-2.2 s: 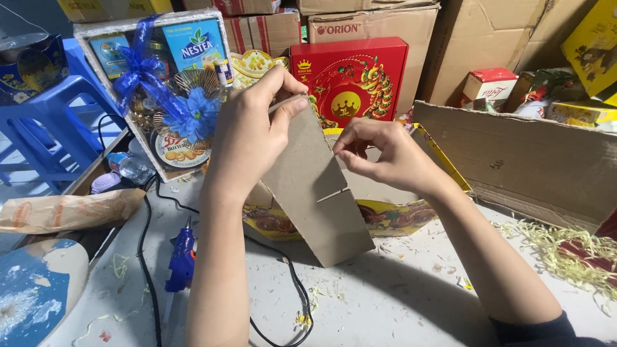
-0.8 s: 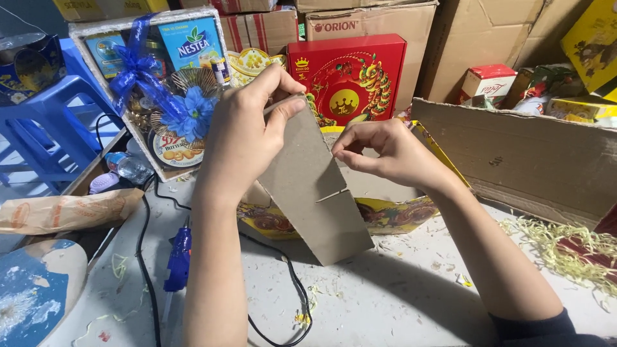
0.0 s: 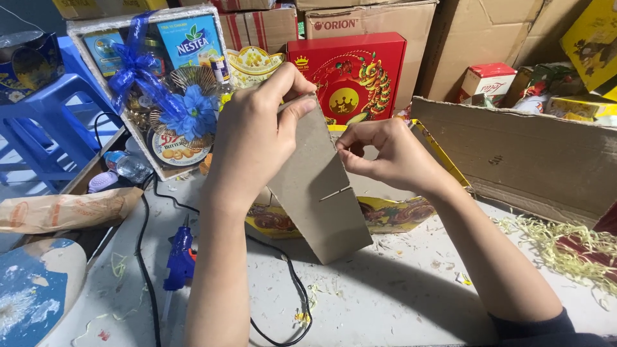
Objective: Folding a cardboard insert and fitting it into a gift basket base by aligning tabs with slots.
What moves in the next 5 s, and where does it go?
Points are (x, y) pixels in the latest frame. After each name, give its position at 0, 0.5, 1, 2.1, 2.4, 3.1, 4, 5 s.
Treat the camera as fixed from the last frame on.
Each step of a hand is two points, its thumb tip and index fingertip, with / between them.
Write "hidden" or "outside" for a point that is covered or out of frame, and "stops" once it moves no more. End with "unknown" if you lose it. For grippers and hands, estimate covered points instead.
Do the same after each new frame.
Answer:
left hand: (310, 102)/(305, 98) (307, 104)/(303, 98) (299, 102)/(294, 96) (309, 102)/(303, 99) (305, 102)/(298, 99) (315, 104)/(308, 101) (295, 100)/(292, 97) (310, 110)/(309, 107)
right hand: (341, 155)/(338, 158) (352, 147)/(351, 160) (334, 158)/(334, 162) (342, 157)/(338, 160) (353, 140)/(348, 150) (340, 160)/(339, 162) (340, 166)/(337, 165) (351, 176)/(351, 180)

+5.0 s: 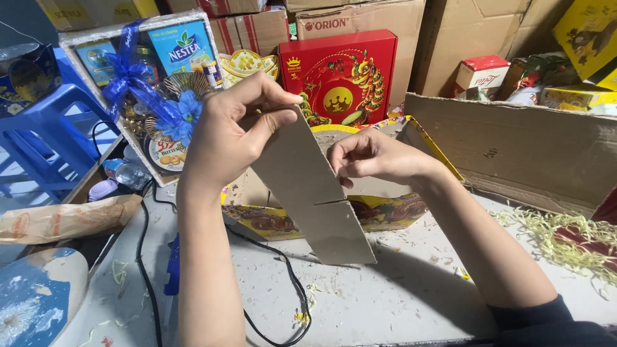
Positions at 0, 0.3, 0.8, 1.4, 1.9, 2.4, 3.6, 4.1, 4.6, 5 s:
grey slotted cardboard strip: (307, 183) (333, 166) (288, 172) (296, 173) (300, 168) (322, 161) (304, 155) (313, 163) (278, 156) (299, 159)
left hand: (296, 113)/(295, 110) (288, 103)/(277, 102) (251, 83)/(253, 85) (278, 91)/(278, 93) (273, 89)/(278, 92) (268, 74)/(265, 74) (241, 66)/(242, 68) (264, 74)/(266, 74) (188, 61)/(187, 59) (226, 61)/(227, 61)
right hand: (342, 176)/(342, 180) (359, 145)/(354, 149) (346, 126)/(354, 135) (323, 161)/(321, 164) (332, 159)/(332, 159) (348, 144)/(349, 151) (330, 148)/(338, 91) (352, 151)/(328, 93) (362, 118)/(356, 62) (332, 155)/(344, 78)

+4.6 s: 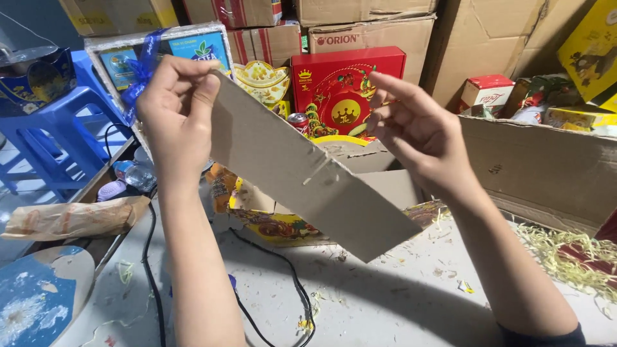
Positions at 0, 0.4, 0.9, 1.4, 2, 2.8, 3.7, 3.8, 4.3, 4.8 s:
grey slotted cardboard strip: (293, 164) (315, 167) (327, 161) (332, 170) (313, 166) (313, 158) (311, 163) (308, 162) (313, 157) (304, 159)
left hand: (215, 71)/(213, 69) (252, 72)/(252, 73) (270, 75)/(271, 75) (275, 78)/(277, 78) (245, 71)/(246, 69) (250, 71)/(251, 74) (245, 74)/(246, 75) (240, 74)/(241, 72) (244, 70)/(244, 70) (229, 69)/(225, 71)
right hand: (375, 131)/(372, 78) (345, 165)/(361, 93) (364, 156)/(368, 80) (362, 151)/(360, 79) (359, 148)/(362, 82) (343, 152)/(361, 90) (370, 126)/(354, 116) (357, 138)/(344, 127) (350, 140)/(355, 146) (370, 132)/(360, 131)

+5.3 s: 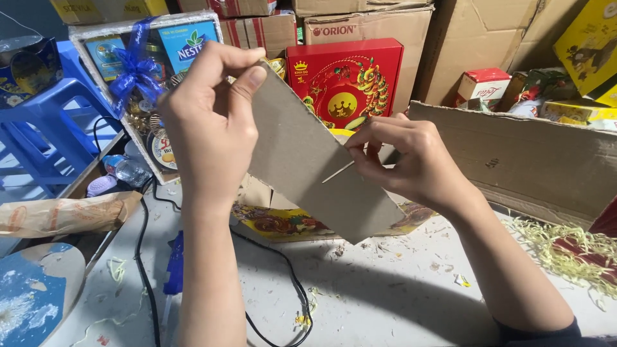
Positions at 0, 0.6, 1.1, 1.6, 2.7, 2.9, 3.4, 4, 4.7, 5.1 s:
grey slotted cardboard strip: (313, 157) (311, 167) (319, 164) (318, 167) (314, 203) (310, 168) (302, 172) (312, 181) (311, 182) (306, 188)
left hand: (258, 64)/(258, 67) (283, 76)/(283, 79) (249, 68)/(244, 64) (234, 60)/(229, 59) (268, 84)/(268, 81) (239, 64)/(240, 65) (243, 66)/(243, 66) (270, 76)/(272, 77) (277, 79)/(279, 82) (257, 74)/(256, 75)
right hand: (354, 154)/(351, 154) (352, 171)/(351, 178) (357, 159)/(362, 168) (429, 107)/(424, 122) (349, 209)/(359, 218) (356, 149)/(361, 161) (355, 136)/(352, 134) (345, 178)/(350, 183) (347, 183)/(354, 185) (396, 143)/(377, 152)

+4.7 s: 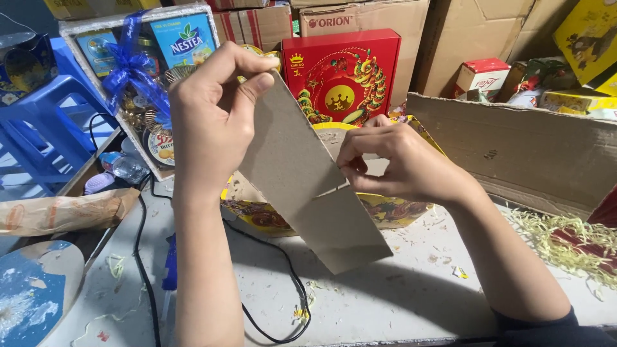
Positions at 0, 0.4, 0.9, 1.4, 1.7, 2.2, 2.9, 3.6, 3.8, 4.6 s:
grey slotted cardboard strip: (307, 174) (302, 181) (292, 161) (320, 85) (311, 94) (319, 91) (301, 93) (276, 86) (282, 90) (300, 104)
left hand: (269, 69)/(272, 72) (249, 64)/(249, 65) (225, 55)/(227, 55) (303, 72)/(257, 84) (338, 127)/(319, 90) (351, 127)/(337, 88) (336, 133)/(323, 93) (305, 128)/(300, 97) (311, 136)/(304, 100) (325, 155)/(322, 115)
right hand: (344, 175)/(351, 177) (393, 133)/(374, 143) (347, 159)/(342, 165) (376, 102)/(372, 119) (365, 112)/(363, 106) (385, 111)/(377, 113) (364, 118)/(366, 109) (405, 89)/(391, 101) (374, 117)/(376, 115) (366, 142)/(364, 147)

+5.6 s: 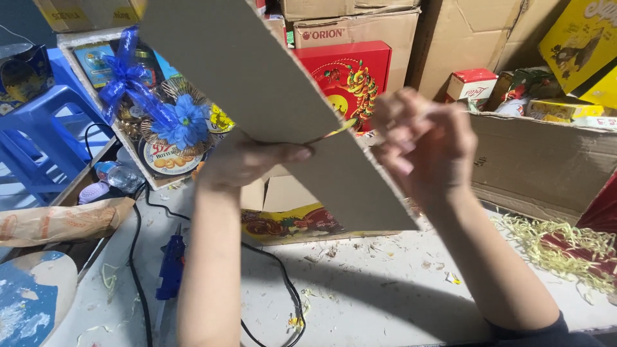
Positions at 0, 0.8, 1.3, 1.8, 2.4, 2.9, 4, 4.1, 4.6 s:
grey slotted cardboard strip: (273, 109) (272, 112) (294, 133) (246, 115) (269, 99) (264, 97) (279, 109) (282, 110) (208, 102)
left hand: (308, 159)/(314, 122) (292, 168)/(294, 130) (302, 183)/(310, 155) (259, 163)/(254, 125) (289, 143)/(284, 112) (276, 135)/(269, 87) (294, 149)/(298, 110) (296, 152)/(299, 115) (225, 141)/(173, 159)
right hand: (420, 110)/(412, 114) (349, 160)/(344, 154) (349, 188)/(357, 186) (369, 132)/(400, 146) (344, 145)/(360, 86) (346, 142)/(341, 90) (344, 153)/(349, 150) (346, 156)/(349, 153) (369, 125)/(376, 134)

